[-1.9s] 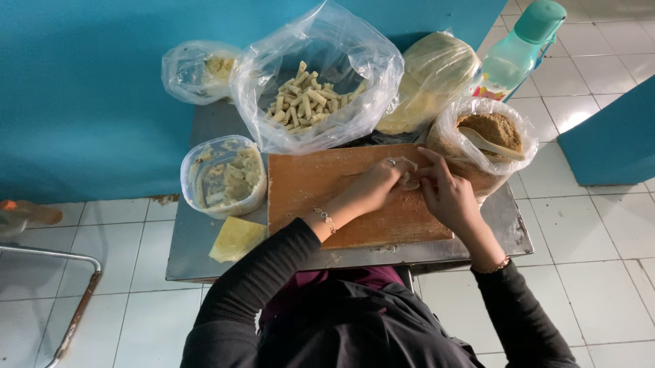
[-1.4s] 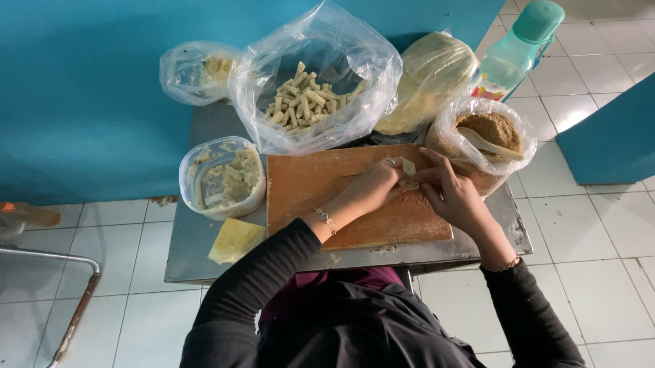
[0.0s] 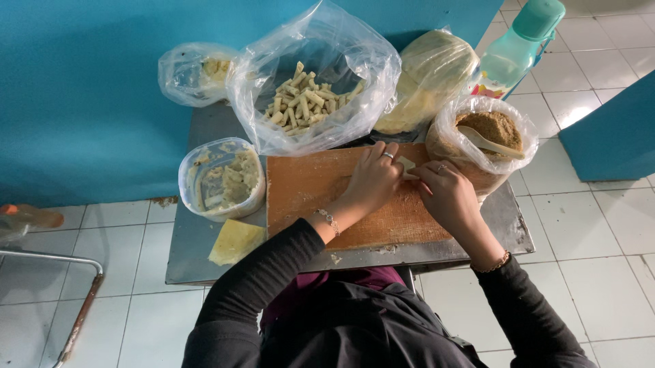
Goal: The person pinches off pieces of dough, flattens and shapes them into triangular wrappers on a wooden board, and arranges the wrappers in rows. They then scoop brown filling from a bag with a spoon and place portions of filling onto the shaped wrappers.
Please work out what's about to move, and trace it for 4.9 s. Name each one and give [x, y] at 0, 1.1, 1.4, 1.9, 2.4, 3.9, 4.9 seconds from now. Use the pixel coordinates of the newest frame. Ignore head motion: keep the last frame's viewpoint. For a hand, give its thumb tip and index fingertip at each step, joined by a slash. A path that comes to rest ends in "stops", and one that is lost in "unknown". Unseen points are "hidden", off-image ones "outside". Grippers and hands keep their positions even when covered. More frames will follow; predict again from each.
small rolled filled wrapper: [407, 171] [402, 175] [390, 173] hidden hidden hidden hidden
stack of pale yellow triangular wrappers: [236, 240] [236, 240] [236, 240] [236, 240] [236, 240] [116, 347] outside
left hand: [398, 177]/[393, 175] [380, 185]/[381, 187] [369, 186]/[372, 181] [355, 182]/[362, 167] [350, 168]/[361, 142] outside outside
right hand: [415, 184]/[413, 173] [410, 188]/[406, 180] [403, 187]/[390, 172] [377, 183]/[376, 161] [381, 183]/[375, 155] unknown

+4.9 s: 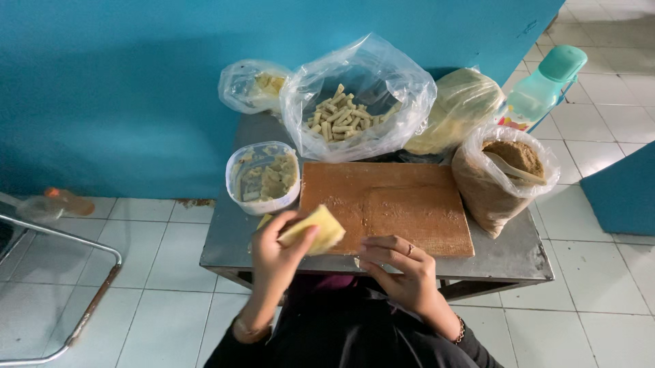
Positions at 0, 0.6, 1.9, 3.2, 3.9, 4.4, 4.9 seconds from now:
stack of pale yellow triangular wrappers: [315, 230] [396, 230] [383, 214] [384, 206] [365, 184] stops
thin triangular wrapper: hidden hidden [433, 193] [447, 187] [413, 182] [393, 167] [388, 161]
left hand: [315, 228]/[306, 217] [394, 253]/[385, 232] [372, 227]/[376, 218] [369, 208]/[370, 206] [403, 226]/[397, 205] [388, 217]/[382, 209] [398, 217]/[390, 206]
right hand: [365, 262]/[363, 249] [408, 254]/[413, 239] [447, 213]/[437, 197] [450, 199]/[456, 185] [422, 218]/[429, 219] [400, 223]/[404, 213] [398, 215]/[401, 212]

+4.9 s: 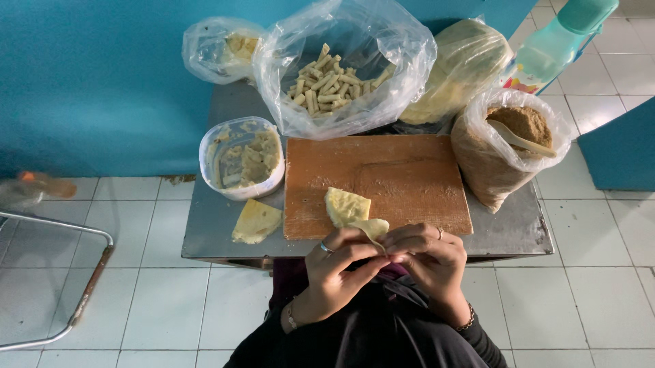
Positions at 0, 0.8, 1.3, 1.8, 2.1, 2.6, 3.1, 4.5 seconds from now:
stack of pale yellow triangular wrappers: [347, 206] [347, 206] [347, 206] [350, 209] [358, 210] [360, 216] [363, 213] [368, 207]
thin triangular wrapper: [370, 231] [383, 224] [375, 250] [426, 204] stops
left hand: [389, 260]/[379, 248] [379, 269]/[364, 248] [379, 240]/[375, 208] [343, 207]/[328, 188] [353, 203]/[343, 196] [356, 202]/[352, 194] [357, 200]/[356, 192] [365, 214]/[361, 208]
right hand: [389, 253]/[393, 248] [382, 265]/[378, 249] [386, 242]/[385, 219] [434, 194]/[445, 186] [411, 201]/[416, 192] [374, 239]/[374, 214] [383, 219]/[385, 208] [454, 216]/[453, 201]

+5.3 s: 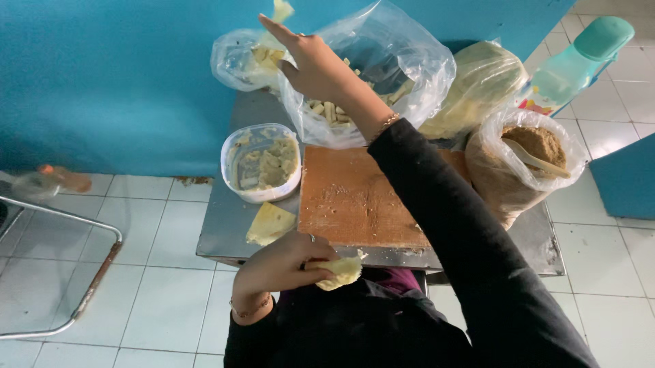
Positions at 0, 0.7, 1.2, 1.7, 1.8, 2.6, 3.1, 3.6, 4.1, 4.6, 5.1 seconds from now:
stack of pale yellow triangular wrappers: [338, 272] [346, 235] [397, 224] [407, 202] [405, 204] [405, 218] [400, 229] [405, 226] [383, 222] [385, 232] [379, 228]
torn wrapper scrap: [277, 17] hidden hidden hidden hidden [283, 57] hidden hidden hidden hidden hidden
left hand: [329, 278]/[333, 265] [350, 236]/[344, 221] outside [336, 46]/[334, 46] [332, 53]/[331, 53] [289, 60]/[287, 46] [337, 115]/[338, 94] [387, 251]/[395, 226] [386, 243]/[380, 237] [398, 257]/[387, 240] [385, 240]/[382, 239]
right hand: [277, 62]/[257, 8] [361, 251]/[347, 208] [413, 227]/[409, 214] [419, 207]/[420, 196] [417, 210]/[414, 200] [416, 223]/[413, 211] [413, 229]/[412, 213] [431, 228]/[437, 213] [391, 251]/[400, 233] [404, 249]/[400, 240] [409, 232]/[404, 231]

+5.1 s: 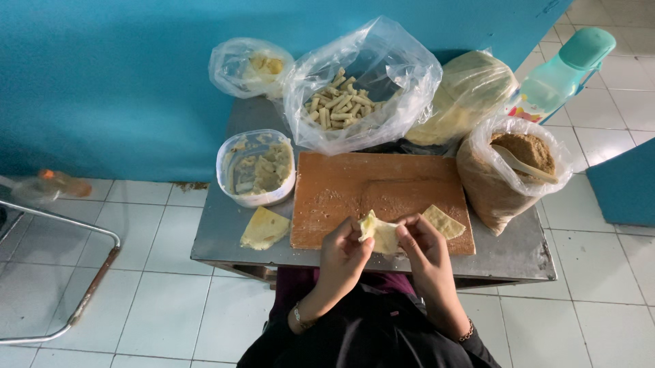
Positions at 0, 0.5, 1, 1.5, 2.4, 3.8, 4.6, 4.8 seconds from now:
stack of pale yellow triangular wrappers: [367, 226] [362, 221] [331, 212] [331, 213] [378, 234] [371, 239] [364, 249] [366, 259]
thin triangular wrapper: [386, 236] [405, 212] [390, 207] [375, 217] [385, 221] stops
torn wrapper scrap: hidden hidden hidden hidden hidden [390, 238] [429, 220] [389, 221]
left hand: [373, 239]/[370, 239] [347, 230]/[349, 213] [316, 223]/[315, 209] [318, 224]/[316, 204] [381, 251]/[383, 241] [376, 235]/[371, 228] [369, 243]/[365, 234] [366, 269]/[366, 259]
right hand: [401, 230]/[395, 230] [434, 207]/[426, 211] [396, 221]/[396, 215] [371, 244]/[372, 232] [386, 264]/[392, 239] [400, 232]/[394, 229] [449, 209]/[447, 208] [406, 223]/[404, 212]

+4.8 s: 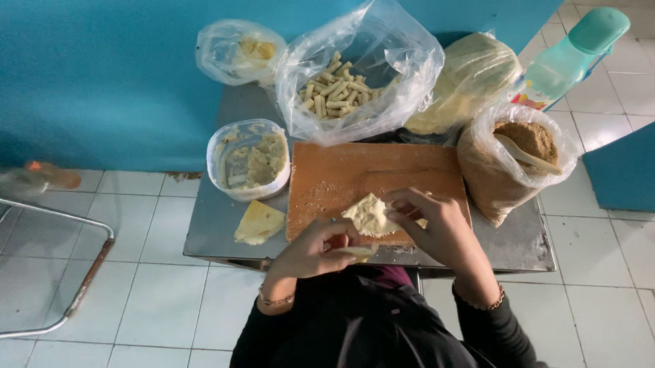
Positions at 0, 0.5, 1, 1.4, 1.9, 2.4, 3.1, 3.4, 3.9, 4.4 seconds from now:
stack of pale yellow triangular wrappers: [353, 250] [352, 260] [348, 230] [328, 153] [449, 165] [465, 171] [462, 197] [425, 207] [412, 238] [397, 251]
torn wrapper scrap: [377, 212] [242, 41] [272, 28] [272, 28] [279, 7] outside [276, 45] [277, 57] stops
left hand: [353, 261]/[354, 251] [345, 267]/[350, 256] [345, 231]/[344, 221] [322, 153]/[314, 154] [290, 9]/[294, 10] outside [282, 51]/[279, 37] [318, 93]/[323, 83] [390, 245]/[393, 229] [386, 254]/[392, 250]
right hand: [394, 214]/[392, 202] [233, 26]/[225, 13] [287, 11]/outside [333, 162]/[323, 144] [449, 173]/[453, 165] [462, 176]/[463, 166] [463, 201]/[463, 191] [433, 210]/[428, 199] [422, 241]/[431, 220] [412, 249]/[416, 245]

